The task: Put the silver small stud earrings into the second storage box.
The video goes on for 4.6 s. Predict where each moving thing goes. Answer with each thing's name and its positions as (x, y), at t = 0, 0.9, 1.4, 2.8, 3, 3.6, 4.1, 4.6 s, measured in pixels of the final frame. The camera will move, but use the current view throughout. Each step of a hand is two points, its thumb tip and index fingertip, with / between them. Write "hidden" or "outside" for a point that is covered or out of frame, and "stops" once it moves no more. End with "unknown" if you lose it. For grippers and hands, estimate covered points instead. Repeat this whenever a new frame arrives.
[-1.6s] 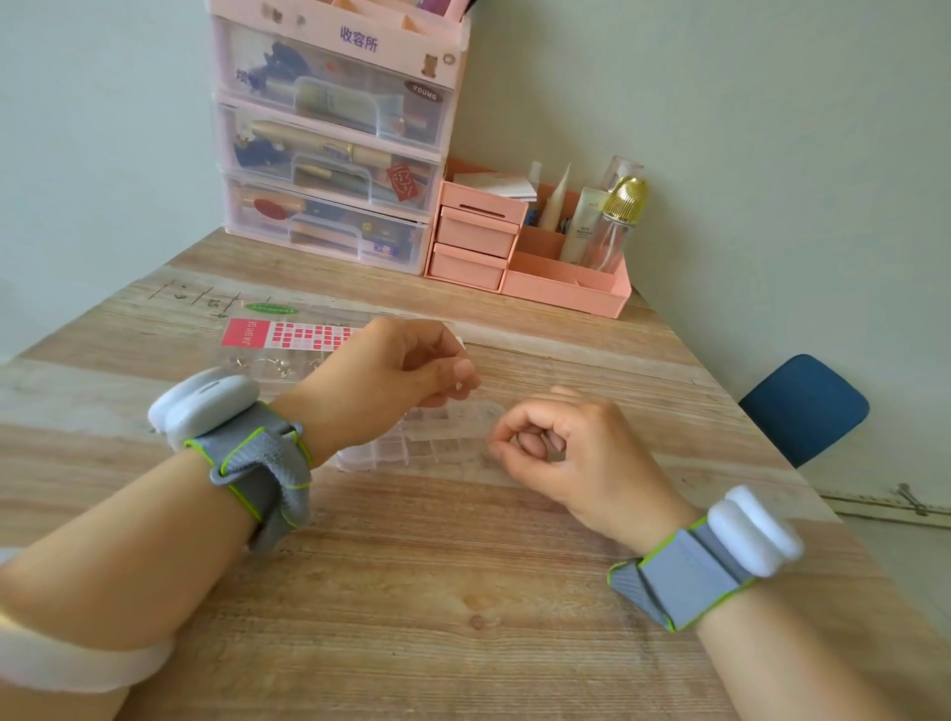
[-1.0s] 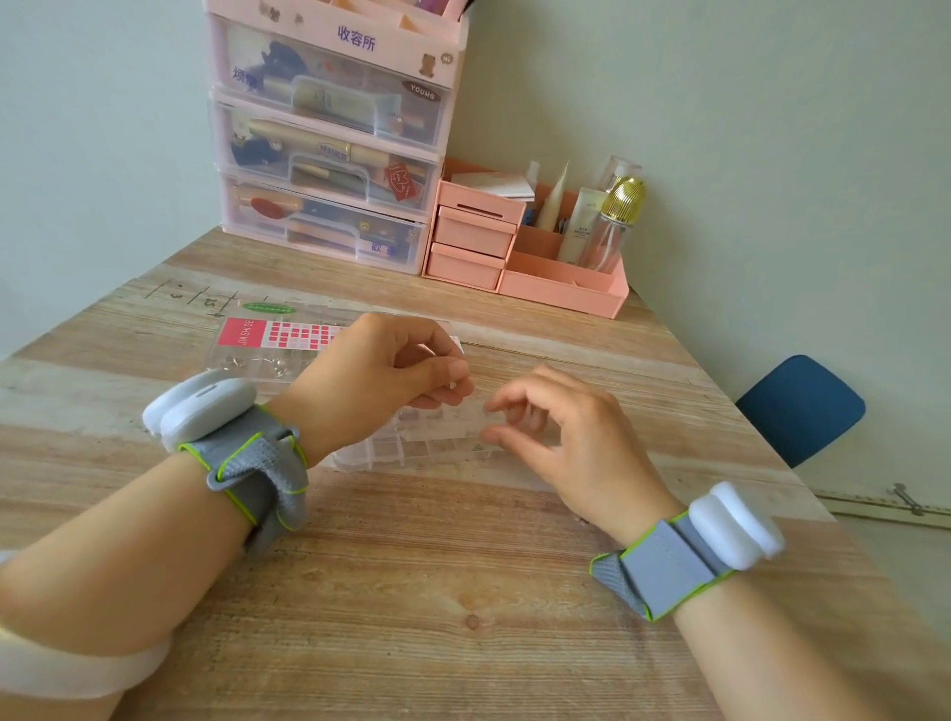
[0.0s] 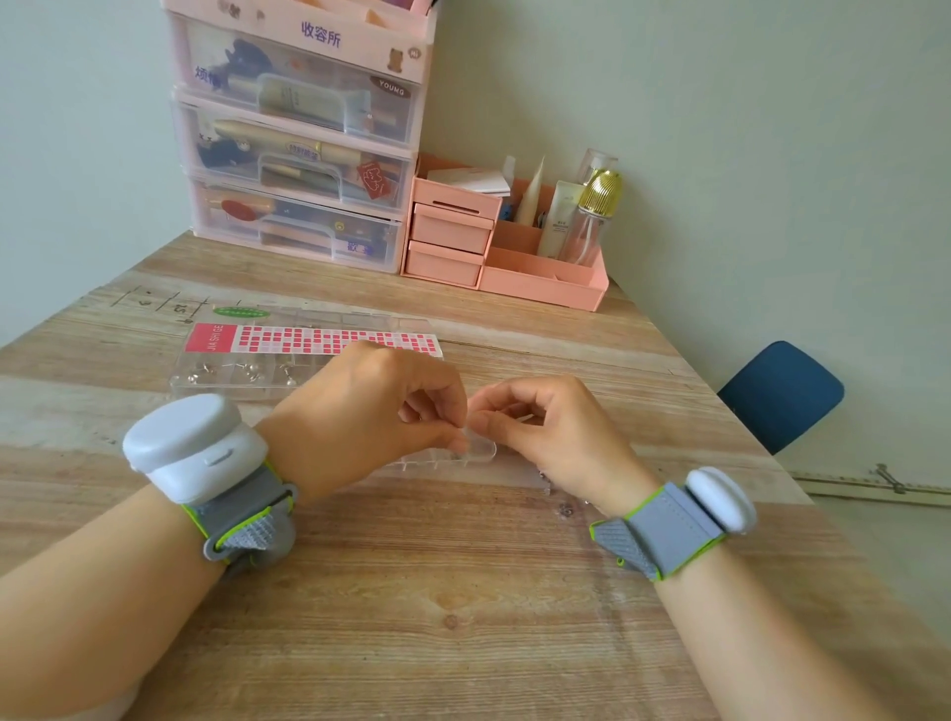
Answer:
small silver stud earring: hidden hidden hidden hidden hidden (543, 398) (534, 388) (524, 384)
left hand: (470, 446)/(464, 432) (431, 443)/(440, 426) (434, 420)/(444, 418) (559, 462)/(556, 464) (557, 444)/(554, 445) (533, 418)/(560, 396) (530, 386)/(536, 391) (527, 393)/(519, 392)
right hand: (464, 417)/(466, 421) (453, 418)/(453, 435) (435, 452)/(454, 437) (576, 382)/(570, 394) (577, 381)/(574, 395) (568, 381)/(567, 393) (551, 401)/(552, 410) (549, 470)/(557, 473)

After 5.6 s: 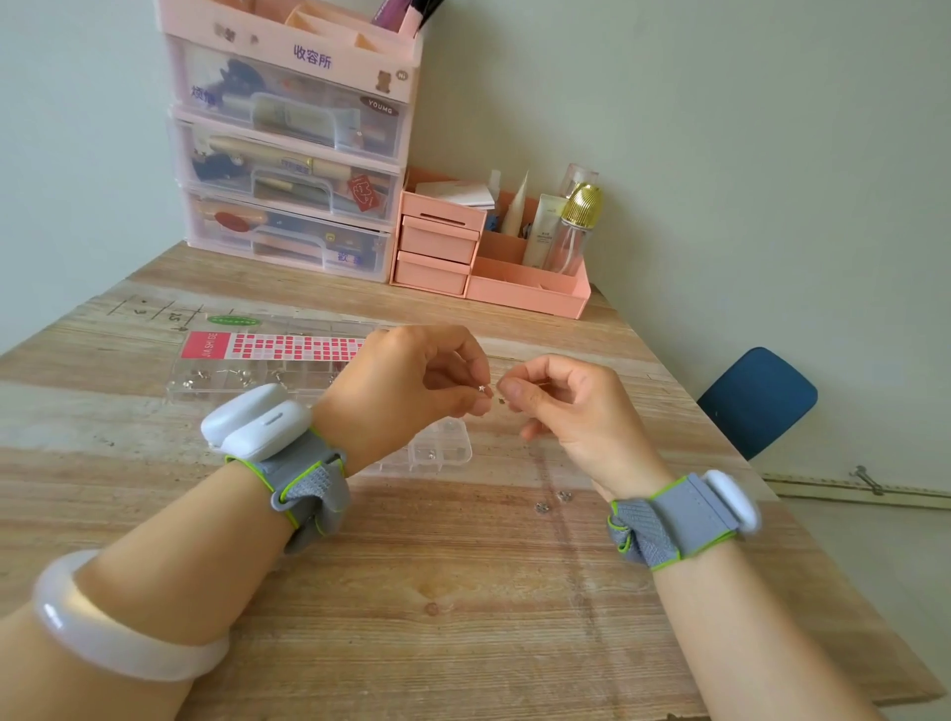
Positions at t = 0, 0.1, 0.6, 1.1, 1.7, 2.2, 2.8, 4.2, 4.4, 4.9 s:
small clear compartment box: (391, 443) (391, 443) (391, 443) (391, 443) (391, 443) (391, 443) (391, 443) (400, 433) (413, 427) (415, 412)
small silver stud earring: (484, 389) (474, 383) (392, 393) (388, 406) (385, 416) (396, 439) hidden hidden hidden hidden
small silver stud earring: (501, 400) (493, 401) (445, 410) (402, 441) hidden hidden hidden hidden hidden hidden
left hand: (487, 405)/(485, 383) (483, 400)/(477, 380) (396, 398)/(414, 390) (385, 407)/(390, 398) (385, 414)/(390, 414) (398, 445)/(406, 422) (384, 457)/(409, 429) (415, 453)/(425, 448) (434, 439)/(449, 433) (433, 431)/(447, 418)
right hand: (500, 386)/(502, 388) (490, 389)/(493, 390) (447, 412)/(440, 403) (404, 435)/(400, 435) (406, 438)/(419, 421) (408, 420)/(410, 429) (406, 425)/(411, 434) (454, 395)/(435, 396) (498, 383)/(477, 385) (551, 404)/(537, 407)

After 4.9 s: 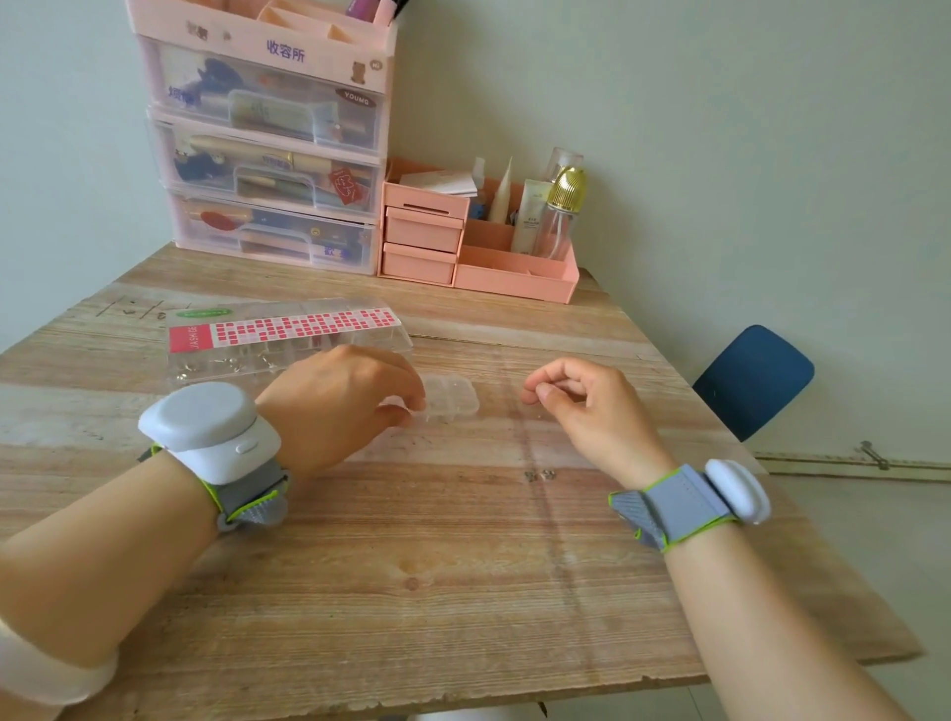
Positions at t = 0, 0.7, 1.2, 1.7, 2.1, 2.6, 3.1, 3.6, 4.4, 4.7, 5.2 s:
silver flower stud earring: (530, 476) (536, 476) (500, 417) (469, 480) (481, 444) (463, 406) (376, 346) (366, 355) (365, 380) hidden hidden
silver flower stud earring: (548, 474) (548, 474) (548, 474) (548, 474) (537, 447) (486, 393) (453, 398) (387, 419) hidden hidden hidden
left hand: (418, 416)/(431, 403) (542, 465)/(542, 470) (493, 415)/(493, 415) (472, 450)/(469, 455) (470, 427)/(472, 443) (474, 407)/(461, 413) (382, 340)/(379, 347) (367, 348)/(367, 350) (367, 375)/(370, 379) (383, 395)/(383, 401) (363, 375)/(368, 379)
right hand: (536, 386)/(521, 390) (563, 370)/(543, 372) (558, 373)/(552, 382) (520, 438)/(541, 450) (534, 442)/(541, 445) (488, 395)/(483, 393) (461, 392)/(460, 397) (388, 411)/(387, 413) (394, 379)/(390, 381) stops

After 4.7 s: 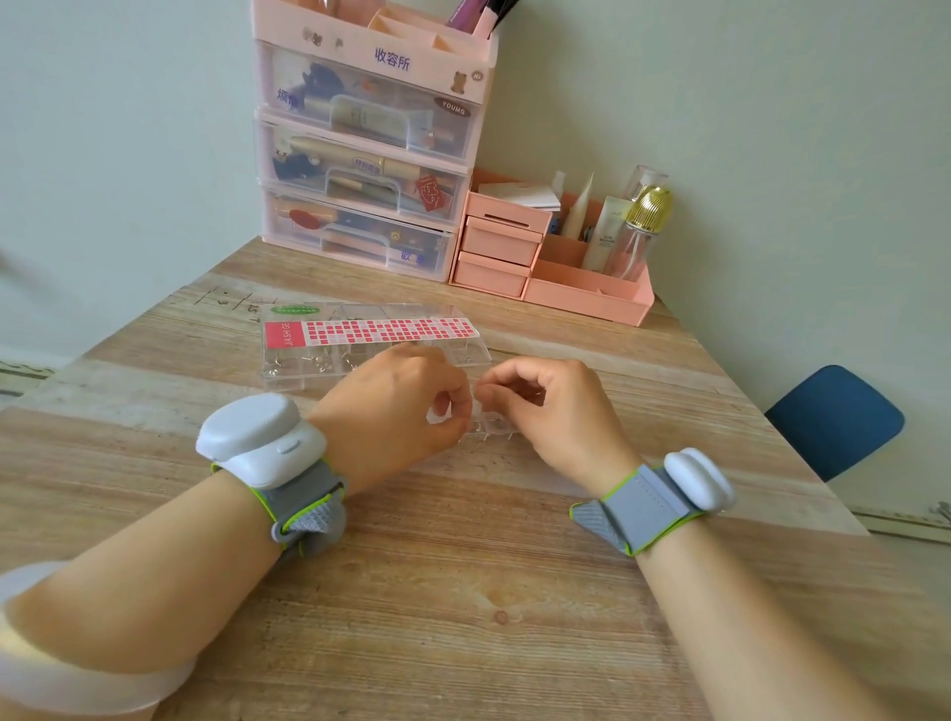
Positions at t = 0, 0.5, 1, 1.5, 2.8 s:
clear storage box with pink label: (374, 342) (374, 342) (374, 342) (374, 342) (443, 359)
small clear compartment box: (461, 415) (461, 415) (461, 415) (461, 415) (447, 433)
left hand: (467, 409)/(466, 415) (448, 387)/(453, 392) (443, 383)/(459, 383) (399, 318)/(377, 282) (452, 346)/(435, 312)
right hand: (474, 390)/(472, 394) (474, 393)/(475, 399) (460, 427)/(473, 431) (510, 387)/(510, 388) (456, 459)/(537, 345)

